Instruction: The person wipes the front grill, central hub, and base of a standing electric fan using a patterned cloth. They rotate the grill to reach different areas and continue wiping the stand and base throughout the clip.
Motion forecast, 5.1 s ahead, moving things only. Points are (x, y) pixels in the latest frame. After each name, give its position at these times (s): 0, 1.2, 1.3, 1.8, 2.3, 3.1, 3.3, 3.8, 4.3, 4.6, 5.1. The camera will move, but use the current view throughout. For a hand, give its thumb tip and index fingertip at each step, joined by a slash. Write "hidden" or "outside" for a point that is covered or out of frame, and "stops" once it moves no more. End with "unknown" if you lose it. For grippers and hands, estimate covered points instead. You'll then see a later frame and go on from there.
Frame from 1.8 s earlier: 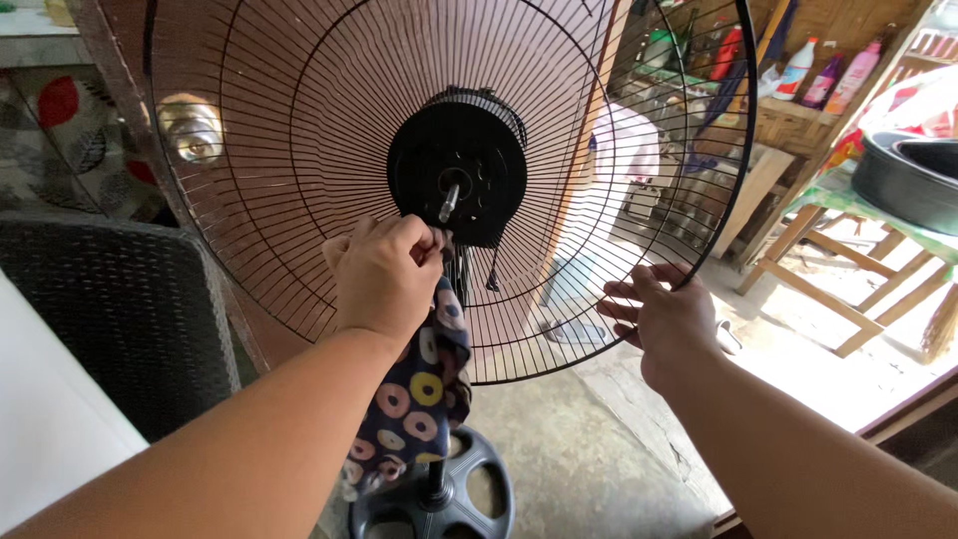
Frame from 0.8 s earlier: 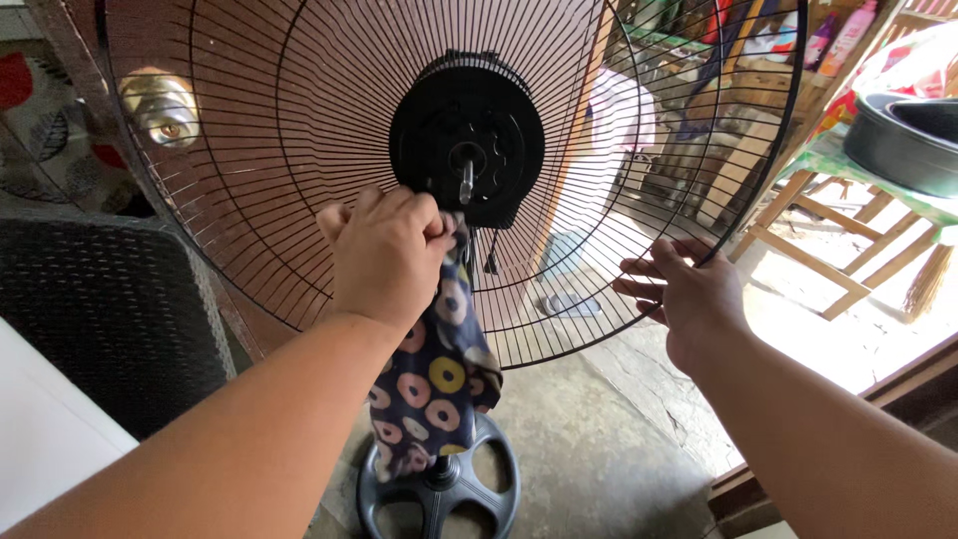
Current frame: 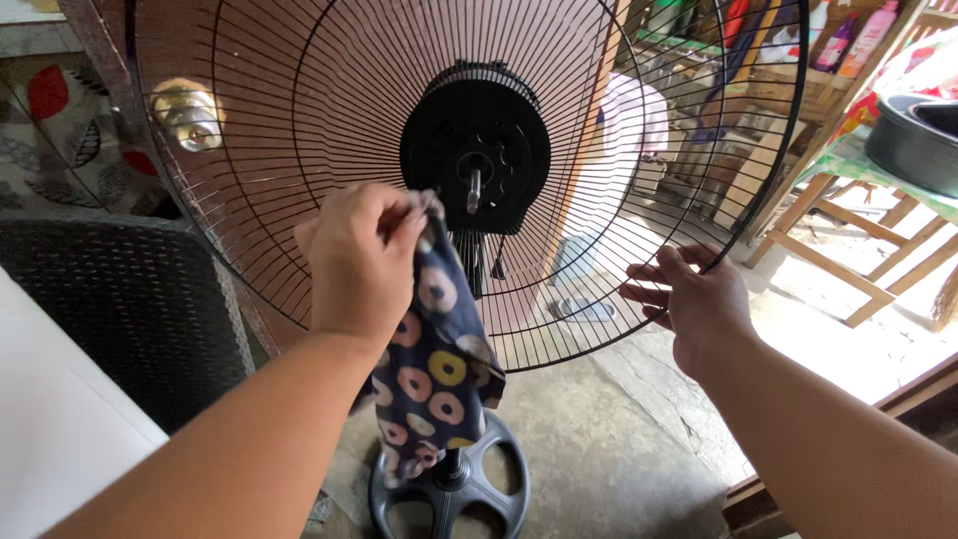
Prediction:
navy donut-patterned cloth: (434, 352) (400, 337) (400, 334) (412, 367) (501, 385) (479, 318) (474, 370) (520, 320) (494, 356) (481, 364) (531, 417)
black standing electric fan: (474, 174) (474, 165) (473, 168) (473, 169) (473, 169) (470, 140) (483, 153) (458, 138) (476, 151) (478, 165) (478, 165)
left hand: (422, 218)/(407, 217) (380, 196)/(373, 196) (391, 185)/(384, 184) (409, 285)/(392, 285) (496, 257)/(485, 249) (466, 175)/(488, 190) (473, 167)/(481, 189) (489, 177)/(493, 197) (480, 186)/(492, 194) (478, 270)/(483, 265) (508, 353)/(501, 341)
right hand: (667, 247)/(666, 252) (667, 253)/(665, 259) (666, 252)/(667, 259) (610, 358)/(600, 373) (527, 271)/(513, 259) (482, 145)/(482, 155) (516, 222)/(505, 226) (477, 147)/(476, 122) (496, 222)/(499, 220) (526, 257)/(520, 252) (554, 278)/(538, 274)

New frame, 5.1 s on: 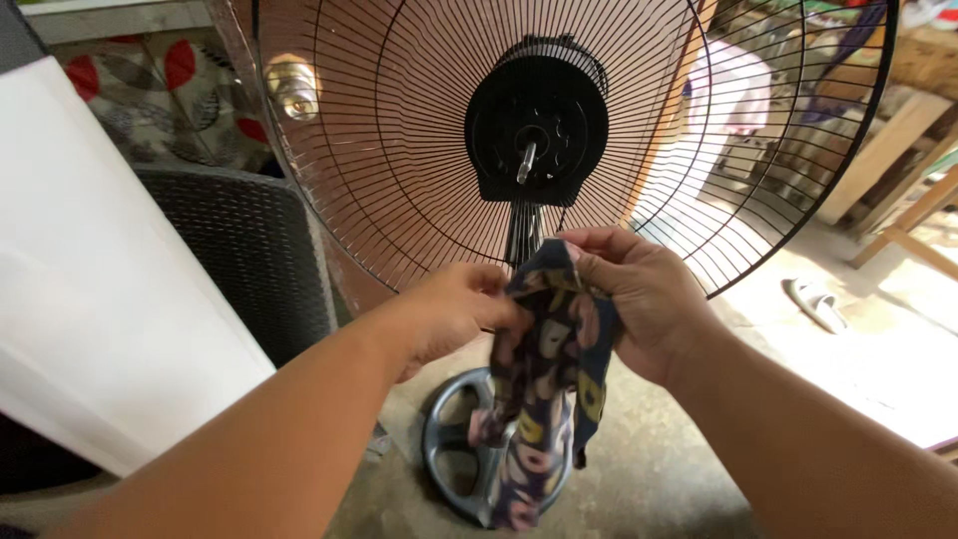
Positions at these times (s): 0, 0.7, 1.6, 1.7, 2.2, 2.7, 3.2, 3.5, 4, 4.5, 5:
navy donut-patterned cloth: (542, 374) (448, 283) (479, 247) (480, 260) (451, 259) (459, 260) (438, 297) (458, 280) (477, 274) (473, 266) (456, 312)
black standing electric fan: (534, 147) (534, 147) (534, 113) (525, 122) (525, 138) (527, 125) (526, 130) (528, 127) (524, 124) stops
left hand: (527, 313)/(526, 303) (444, 100)/(454, 123) (508, 109)/(490, 110) (489, 138)/(476, 146) (447, 130)/(436, 147) (500, 112)/(505, 94) (462, 136)/(455, 135) (497, 135)/(487, 99) (498, 132)/(499, 81) (497, 120)/(489, 97) (478, 199)/(472, 199)
right hand: (580, 247)/(566, 243) (587, 231)/(580, 208) (560, 156)/(533, 100) (563, 156)/(532, 98) (567, 167)/(533, 104) (562, 166)/(528, 97) (568, 164)/(531, 97) (568, 162)/(534, 98) (566, 167)/(531, 94) stops

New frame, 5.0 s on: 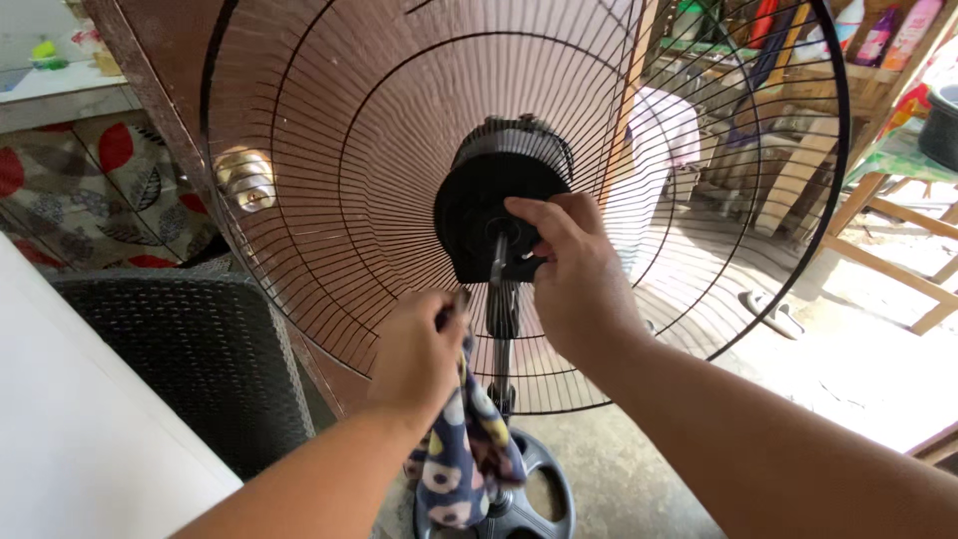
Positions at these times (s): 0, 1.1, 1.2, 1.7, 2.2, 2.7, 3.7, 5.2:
navy donut-patterned cloth: (461, 427) (449, 422) (457, 411) (459, 415) (419, 406) (495, 440) (542, 372) (516, 378)
black standing electric fan: (498, 225) (503, 222) (503, 222) (502, 224) (508, 225) (512, 219) (502, 201) (507, 213)
left hand: (467, 300)/(460, 299) (443, 306)/(442, 269) (455, 291)/(451, 247) (448, 307)/(453, 245) (441, 298)/(477, 249) (500, 355)/(519, 324) (527, 244)/(518, 263) (524, 239)/(527, 271)
right hand: (558, 272)/(513, 206) (555, 261)/(514, 204) (554, 261)/(514, 207) (553, 252)/(509, 204) (555, 255)/(516, 209) (524, 348)/(527, 323) (544, 237)/(551, 211) (530, 263)/(531, 259)

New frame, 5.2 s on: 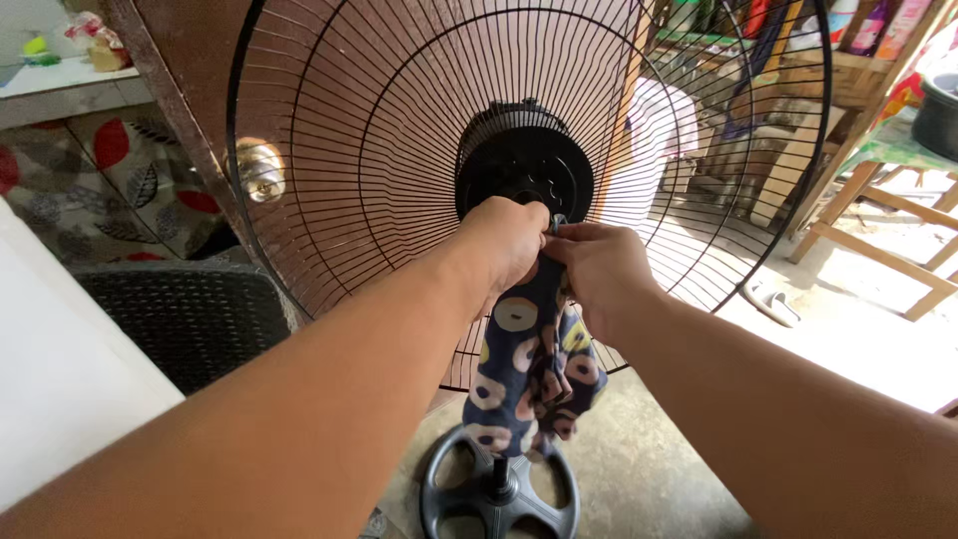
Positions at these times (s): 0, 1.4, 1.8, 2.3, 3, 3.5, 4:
navy donut-patterned cloth: (531, 352) (564, 317) (561, 319) (583, 307) (691, 399) (647, 487) (601, 526)
black standing electric fan: (522, 187) (515, 191) (520, 184) (517, 179) (546, 240) stops
left hand: (538, 215)/(541, 246) (551, 216)/(553, 242) (545, 218)/(556, 240) (527, 206)/(539, 233) (543, 345)/(550, 362) (600, 463)/(585, 407) (547, 453)/(541, 448)
right hand: (543, 239)/(543, 236) (559, 205)/(545, 173) (571, 205)/(549, 164) (581, 198)/(554, 161) (704, 315)/(682, 308) (644, 447)/(629, 439) (599, 429)/(591, 451)

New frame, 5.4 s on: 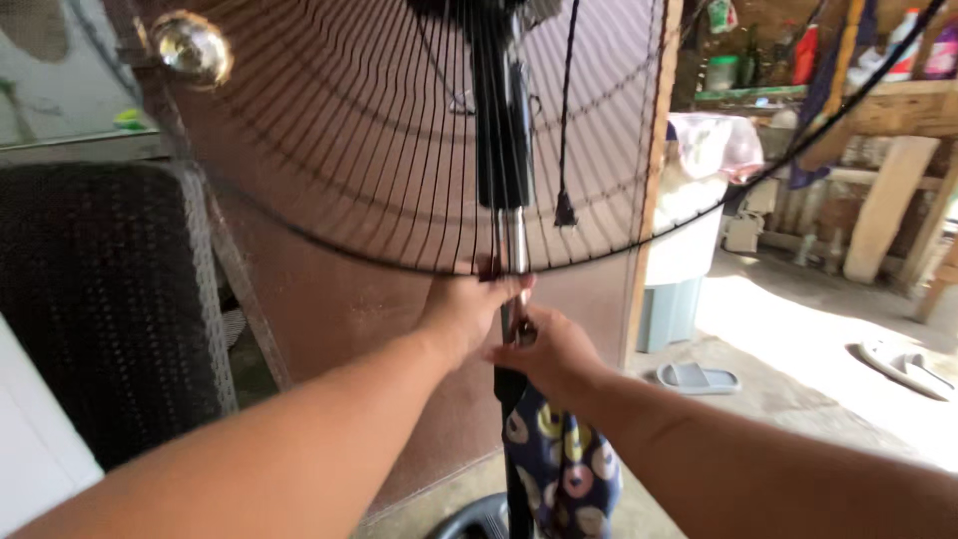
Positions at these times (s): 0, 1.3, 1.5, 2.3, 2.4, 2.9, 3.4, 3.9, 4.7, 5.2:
navy donut-patterned cloth: (564, 457) (567, 482) (569, 483) (528, 511) (530, 510) (567, 497) (563, 502) (593, 501) (525, 404) (527, 403)
black standing electric fan: (501, 165) (522, 355) (526, 357) (528, 351) (530, 353) (534, 364) (528, 369) (531, 397) (539, 510) (539, 510)
left hand: (525, 280)/(522, 293) (549, 244)/(542, 268) (553, 247)/(541, 268) (543, 240)/(543, 264) (543, 244)/(543, 268) (572, 254)/(556, 272) (563, 252)/(554, 273) (549, 334)/(520, 311) (507, 258)/(504, 251) (522, 281)/(520, 283)
right hand: (489, 357)/(516, 339) (508, 388)/(501, 359) (521, 387)/(498, 347) (486, 360)/(522, 339) (492, 359)/(521, 340) (510, 387)/(522, 352) (506, 387)/(510, 353) (525, 374)/(547, 355) (529, 333)/(530, 334) (561, 343)/(542, 350)

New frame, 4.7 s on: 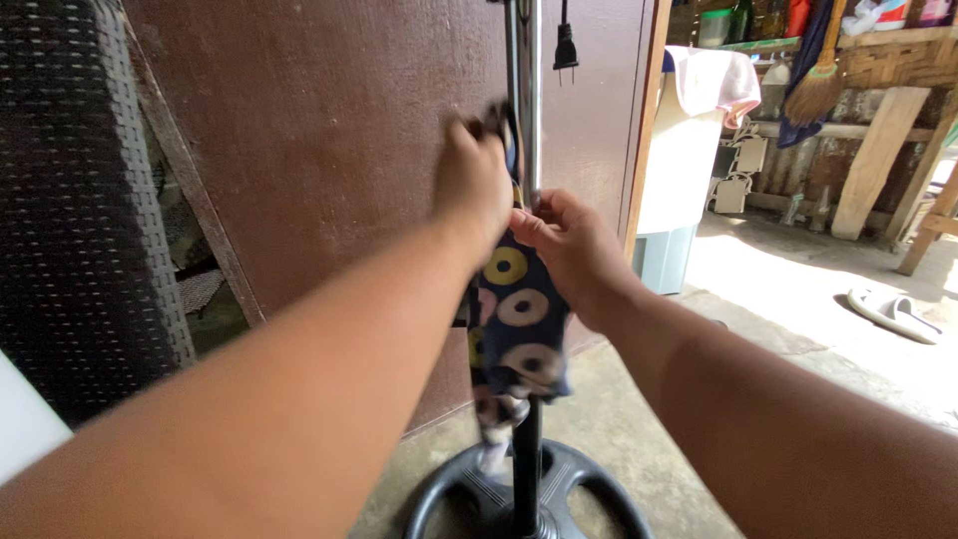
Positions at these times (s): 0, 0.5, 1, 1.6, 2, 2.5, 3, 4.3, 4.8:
navy donut-patterned cloth: (513, 307) (515, 294) (515, 205) (522, 306) (504, 374) (518, 445) (545, 502) (491, 483) (464, 484)
left hand: (485, 134)/(482, 133) (504, 146)/(502, 156) outside (553, 203)/(560, 188) (474, 259)/(446, 251) (541, 373)/(503, 345) (552, 439)/(550, 443) (475, 462)/(465, 462) (479, 521)/(467, 488)
right hand: (515, 213)/(516, 221) (552, 227)/(530, 243) (536, 262)/(524, 238) (551, 246)/(535, 242) (573, 334)/(568, 321) (566, 424)/(561, 399) (560, 439)/(541, 459) (552, 501)/(551, 483) outside/(553, 511)

